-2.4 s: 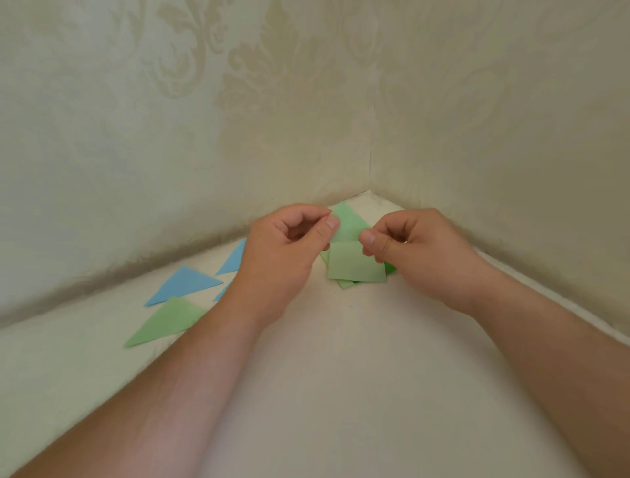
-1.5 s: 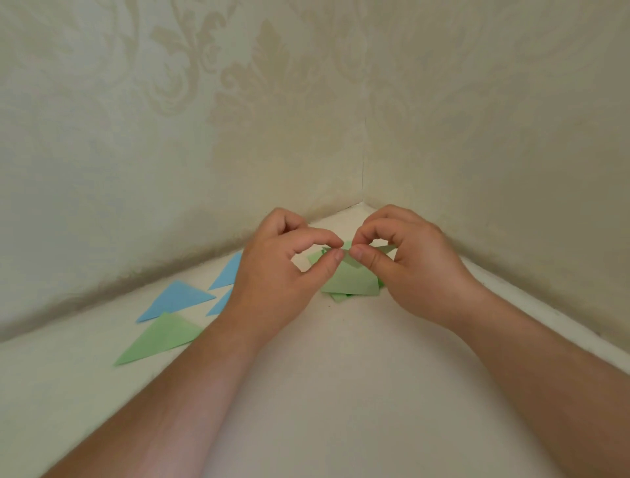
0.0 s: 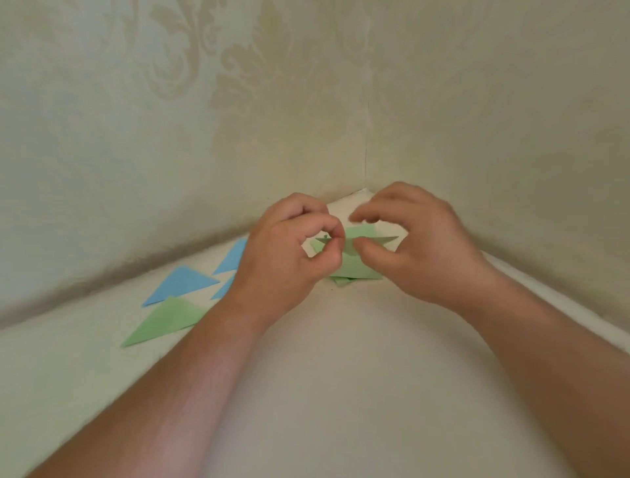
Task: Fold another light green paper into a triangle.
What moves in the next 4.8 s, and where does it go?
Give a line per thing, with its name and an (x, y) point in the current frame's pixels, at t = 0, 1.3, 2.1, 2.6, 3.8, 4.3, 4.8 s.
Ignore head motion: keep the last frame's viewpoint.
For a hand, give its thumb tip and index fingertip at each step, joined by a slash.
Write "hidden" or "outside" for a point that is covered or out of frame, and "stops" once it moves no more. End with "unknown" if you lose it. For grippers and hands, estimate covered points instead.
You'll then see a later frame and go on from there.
light green paper: (352, 243) (347, 257) (348, 256) (351, 246) (354, 222) (299, 348) (298, 369)
left hand: (335, 240)/(339, 239) (344, 236)/(352, 238) (341, 244)/(339, 254) (334, 242)/(339, 247) (337, 229)/(336, 217) (275, 371)/(266, 369) (293, 462)/(301, 394)
right hand: (360, 237)/(352, 224) (357, 229)/(355, 231) (356, 240)/(356, 246) (368, 220)/(365, 230) (386, 214)/(383, 217) (323, 360)/(321, 364) (311, 474)/(309, 389)

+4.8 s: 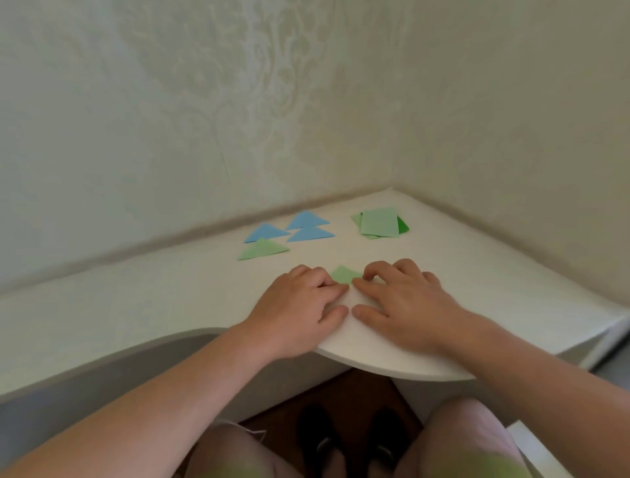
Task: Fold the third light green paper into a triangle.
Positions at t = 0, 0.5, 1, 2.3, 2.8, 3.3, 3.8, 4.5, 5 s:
light green paper: (344, 276) (320, 257) (312, 246) hidden (326, 243) stops
light green paper: (379, 223) (379, 223) (379, 223) (387, 213) (382, 192) (375, 187) (374, 207) (368, 204) (366, 203)
left hand: (345, 300)/(347, 281) (318, 276)/(309, 264) (305, 267)/(299, 257) (397, 227)/(377, 188) (372, 200)/(379, 192) (361, 200)/(364, 193) (367, 210)/(366, 187) (355, 198)/(361, 192) (356, 208)/(358, 192)
right hand: (354, 304)/(351, 280) (323, 279)/(336, 272) (324, 271)/(330, 256) (392, 209)/(398, 207) (391, 186)/(389, 181) (390, 199)/(394, 185) (387, 202)/(388, 203) (387, 217)/(378, 206) (379, 214)/(377, 207)

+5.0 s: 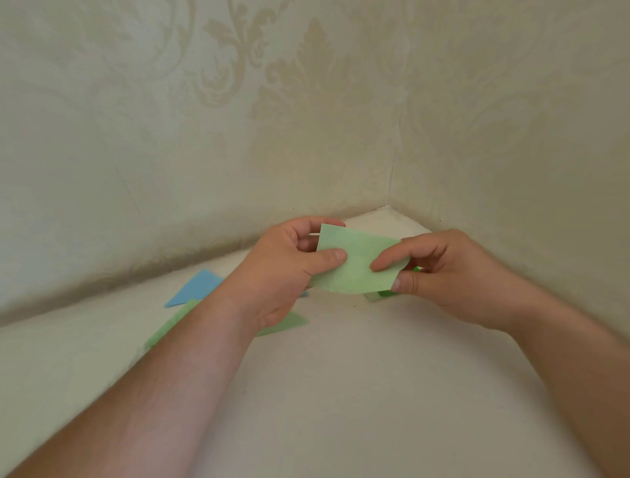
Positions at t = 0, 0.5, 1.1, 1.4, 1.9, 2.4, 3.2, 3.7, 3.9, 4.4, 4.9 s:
light green paper: (357, 260) (355, 262) (368, 242) (354, 259) (351, 281) (358, 260) (368, 273) (366, 281) (370, 277) (376, 281) (377, 283)
left hand: (341, 257)/(344, 231) (345, 247)/(351, 235) (356, 245)/(349, 212) (340, 244)/(333, 206) (354, 252)/(354, 239) (348, 258)/(338, 215) (361, 262)/(366, 232) (374, 290)/(377, 253) (366, 261)/(374, 246) (359, 259)/(370, 253) (370, 260)/(372, 256)
right hand: (379, 277)/(375, 262) (384, 283)/(376, 275) (382, 269)/(382, 259) (395, 239)/(395, 227) (383, 292)/(366, 222) (383, 280)/(373, 263) (382, 281)/(387, 271) (380, 281)/(390, 275) (379, 276)/(392, 271) (380, 268)/(392, 262) (377, 271)/(390, 259)

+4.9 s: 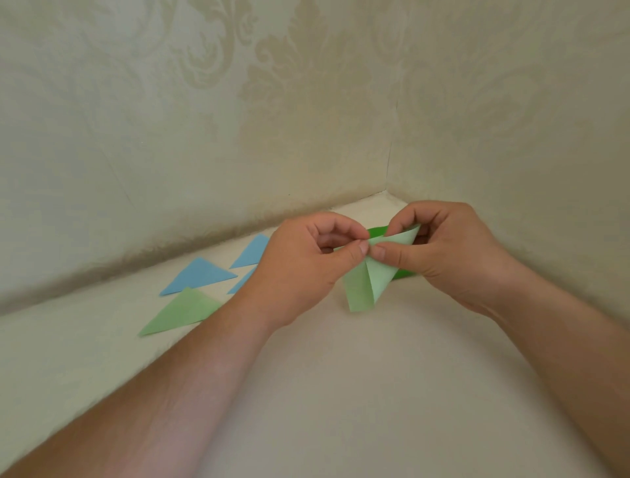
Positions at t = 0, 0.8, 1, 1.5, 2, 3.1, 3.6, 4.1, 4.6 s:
light green paper: (373, 266) (365, 263) (363, 264) (364, 262) (370, 255) (365, 246) (365, 246) (362, 243) (356, 240)
left hand: (366, 245)/(368, 240) (352, 244)/(356, 237) (350, 244)/(356, 236) (348, 242)/(355, 235) (355, 240)/(361, 231) (351, 235)/(351, 240) (345, 236)/(352, 240) (343, 233)/(349, 240) (345, 223)/(346, 230)
right hand: (374, 255)/(387, 243) (395, 233)/(402, 224) (404, 232)/(402, 228) (400, 225)/(394, 211) (375, 246)/(358, 237) (378, 241)/(379, 247) (375, 242)/(378, 249) (373, 248)/(381, 257) (373, 251)/(374, 262)

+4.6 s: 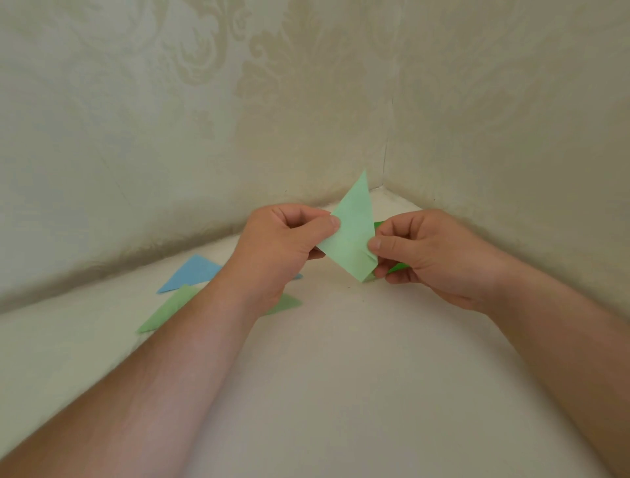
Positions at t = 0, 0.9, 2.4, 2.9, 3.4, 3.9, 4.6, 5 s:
light green paper: (352, 235) (365, 247) (374, 262) (367, 248) (358, 233) (357, 229) (362, 226) (358, 233)
left hand: (341, 218)/(342, 225) (344, 235)/(350, 241) (354, 247)/(359, 251) (347, 237)/(352, 243) (337, 224)/(344, 230) (336, 226)/(340, 228) (344, 233)/(348, 240) (343, 233)/(349, 224)
right hand: (370, 246)/(371, 256) (374, 239)/(364, 237) (378, 236)/(370, 240) (370, 235)/(395, 255) (370, 235)/(382, 259) (377, 230)/(378, 240) (380, 224)/(375, 226) (377, 235)/(371, 234)

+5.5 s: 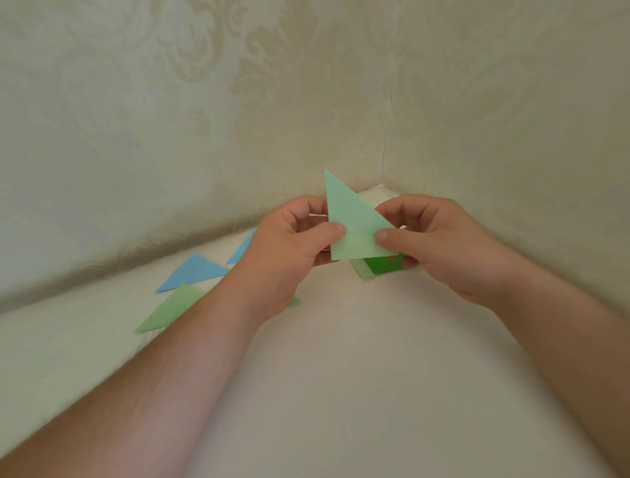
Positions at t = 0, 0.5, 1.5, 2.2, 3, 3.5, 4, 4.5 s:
light green paper: (355, 226) (350, 214) (370, 209) (376, 199) (373, 208) (367, 209) (372, 227) (375, 235)
left hand: (339, 231)/(346, 217) (351, 231)/(346, 198) (352, 232)/(352, 211) (341, 213)/(342, 212) (340, 222)/(345, 213) (342, 213)/(346, 201) (342, 215)/(346, 207) (346, 218)/(347, 213)
right hand: (373, 236)/(367, 225) (382, 217)/(386, 200) (376, 237)/(372, 217) (386, 202)/(382, 208) (382, 215)/(404, 208) (385, 199)/(383, 204) (384, 211)/(383, 204) (388, 212)/(386, 220)

